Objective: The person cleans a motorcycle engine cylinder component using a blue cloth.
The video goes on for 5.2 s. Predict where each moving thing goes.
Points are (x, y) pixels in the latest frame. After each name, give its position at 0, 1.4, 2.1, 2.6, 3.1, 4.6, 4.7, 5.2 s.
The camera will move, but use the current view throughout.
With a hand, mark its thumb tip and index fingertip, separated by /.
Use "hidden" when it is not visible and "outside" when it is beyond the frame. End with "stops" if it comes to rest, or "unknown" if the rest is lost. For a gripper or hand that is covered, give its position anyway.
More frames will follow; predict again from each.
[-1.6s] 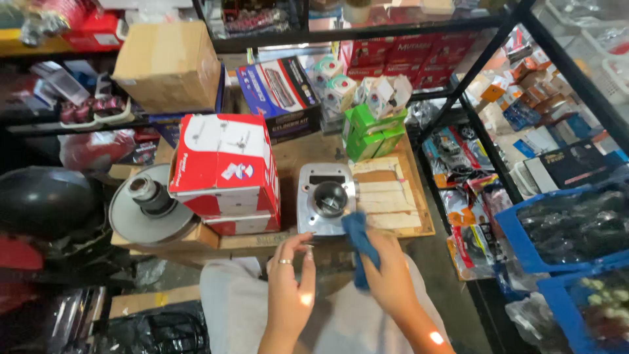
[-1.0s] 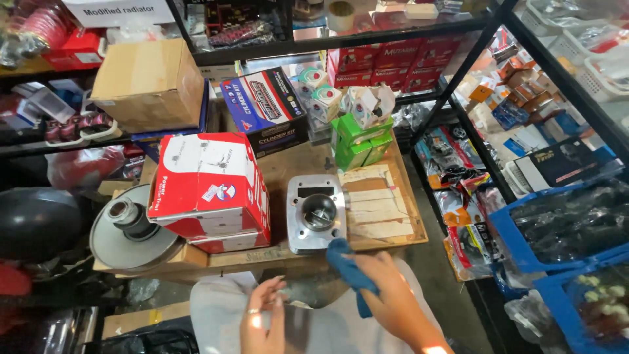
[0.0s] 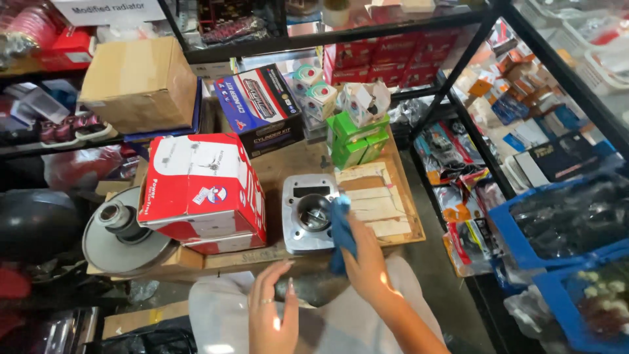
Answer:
blue cloth: (341, 231) (331, 206) (342, 211) (334, 255) (330, 261) (375, 227) (349, 217) (396, 286)
left hand: (290, 288)/(285, 265) (327, 219)/(300, 192) (321, 205)/(301, 174) (318, 205)/(295, 174) (316, 204)/(298, 174) (316, 210)/(300, 177) (315, 208)/(300, 176) (333, 211)/(312, 175)
right hand: (345, 248)/(346, 216) (344, 234)/(334, 202) (354, 232)/(344, 200) (338, 281)/(334, 253) (335, 292)/(326, 246) (378, 217)/(380, 205) (350, 227)/(354, 209) (403, 291)/(403, 282)

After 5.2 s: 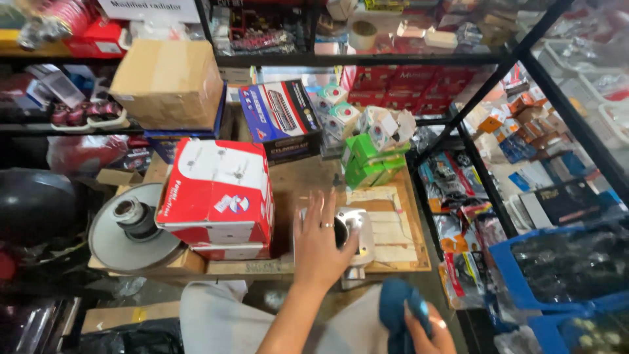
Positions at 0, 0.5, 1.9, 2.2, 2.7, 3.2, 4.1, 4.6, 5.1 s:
blue cloth: (399, 313) (356, 248) (361, 268) (378, 263) (380, 245) (388, 254) (376, 297) (364, 257) (364, 259)
left hand: (350, 232)/(334, 193) (350, 237)/(327, 198) (353, 229)/(317, 188) (348, 221)/(323, 179) (332, 211)/(315, 180) (329, 214)/(307, 179) (326, 211)/(315, 186) stops
right hand: (405, 318)/(406, 309) (360, 261)/(362, 236) (359, 278)/(364, 252) (380, 269)/(387, 245) (386, 237)/(391, 219) (381, 231)/(383, 218) (381, 280)/(383, 257) (368, 222)/(371, 209) (354, 215)/(357, 203)

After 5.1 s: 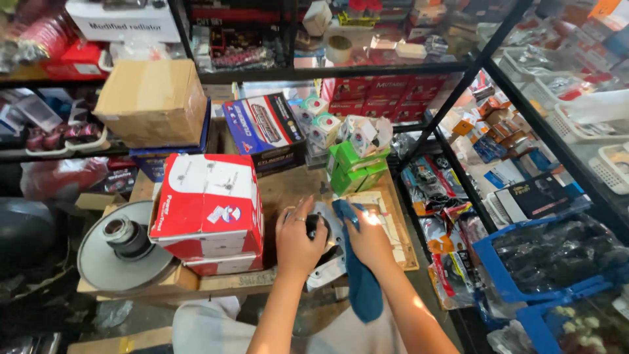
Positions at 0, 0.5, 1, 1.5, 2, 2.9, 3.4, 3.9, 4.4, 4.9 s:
blue cloth: (358, 265) (347, 278) (340, 282) (356, 269) (350, 253) (343, 248) (352, 245) (348, 253) (347, 252) (365, 284)
left hand: (321, 219)/(311, 197) (322, 221)/(316, 196) (328, 217)/(314, 189) (330, 223)/(305, 193) (320, 220)/(307, 196) (307, 217)/(291, 194) (310, 216)/(297, 195) (303, 215)/(298, 196) (337, 257)/(290, 232) (341, 262)/(298, 224)
right hand: (346, 222)/(349, 211) (345, 243)/(346, 231) (341, 267)/(349, 245) (358, 265)/(359, 246) (345, 228)/(347, 200) (340, 236)/(340, 210) (355, 256)/(353, 228) (338, 230)/(336, 207) (339, 219)/(341, 200) (358, 256)/(359, 244)

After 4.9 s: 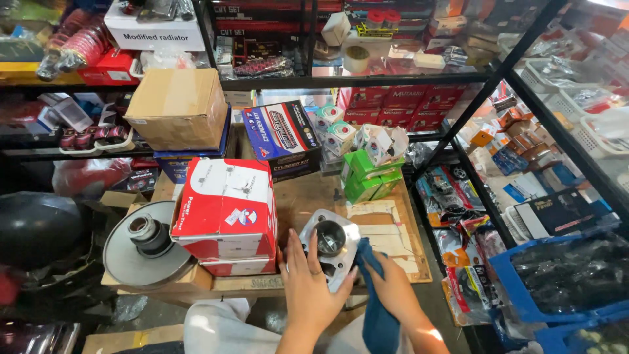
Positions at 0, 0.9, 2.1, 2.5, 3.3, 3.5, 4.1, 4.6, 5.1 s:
blue cloth: (375, 295) (362, 260) (369, 252) (362, 276) (357, 280) (360, 273) (353, 290) (361, 251) (353, 273)
left hand: (351, 272)/(310, 232) (356, 282)/(314, 240) (358, 281)/(314, 241) (357, 287)/(318, 239) (342, 286)/(317, 238) (334, 286)/(318, 239) (328, 273)/(319, 242) (352, 286)/(319, 241) (327, 278)/(319, 247)
right hand: (368, 267)/(370, 255) (371, 254)/(356, 233) (373, 245)/(366, 220) (366, 283)/(360, 257) (361, 293)/(355, 261) (365, 272)/(357, 243) (363, 299)/(353, 264) (366, 254)/(361, 228) (361, 294)/(353, 258)

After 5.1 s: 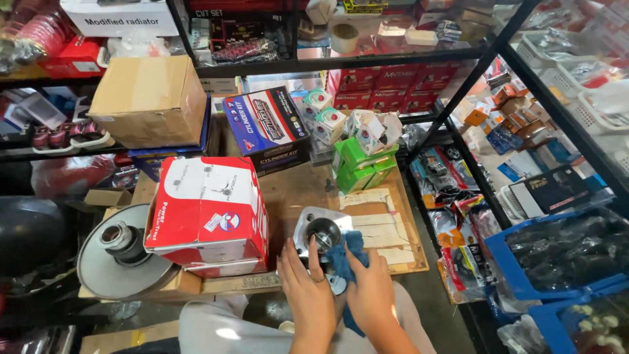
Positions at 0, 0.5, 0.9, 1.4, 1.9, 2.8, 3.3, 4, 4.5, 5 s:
blue cloth: (346, 264) (348, 252) (354, 250) (343, 276) (344, 274) (348, 271) (351, 239) (347, 240) (357, 291) (332, 255)
left hand: (319, 271)/(309, 240) (336, 280)/(307, 240) (324, 268)/(308, 233) (319, 264)/(308, 233) (318, 265)/(306, 235) (316, 262)/(309, 235) (319, 275)/(303, 237) (341, 273)/(303, 237) (335, 270)/(308, 238) (331, 273)/(304, 240)
right hand: (355, 285)/(345, 248) (354, 270)/(349, 240) (359, 260)/(354, 229) (351, 296)/(344, 263) (349, 291)/(343, 251) (354, 289)/(348, 247) (355, 254)/(351, 226) (354, 238)/(346, 210) (366, 297)/(360, 256) (338, 253)/(335, 231)

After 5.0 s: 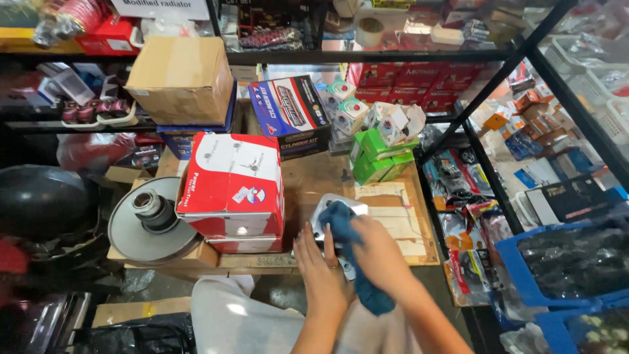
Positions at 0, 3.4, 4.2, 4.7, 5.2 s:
blue cloth: (350, 246) hidden hidden (417, 260) (329, 197)
silver finned engine cylinder: (334, 230) (364, 258) (345, 221) (341, 220) (330, 226)
left hand: (349, 263)/(325, 228) (369, 253)/(344, 220) (322, 214)/(315, 207) (315, 218)/(308, 212) (312, 223)/(304, 209)

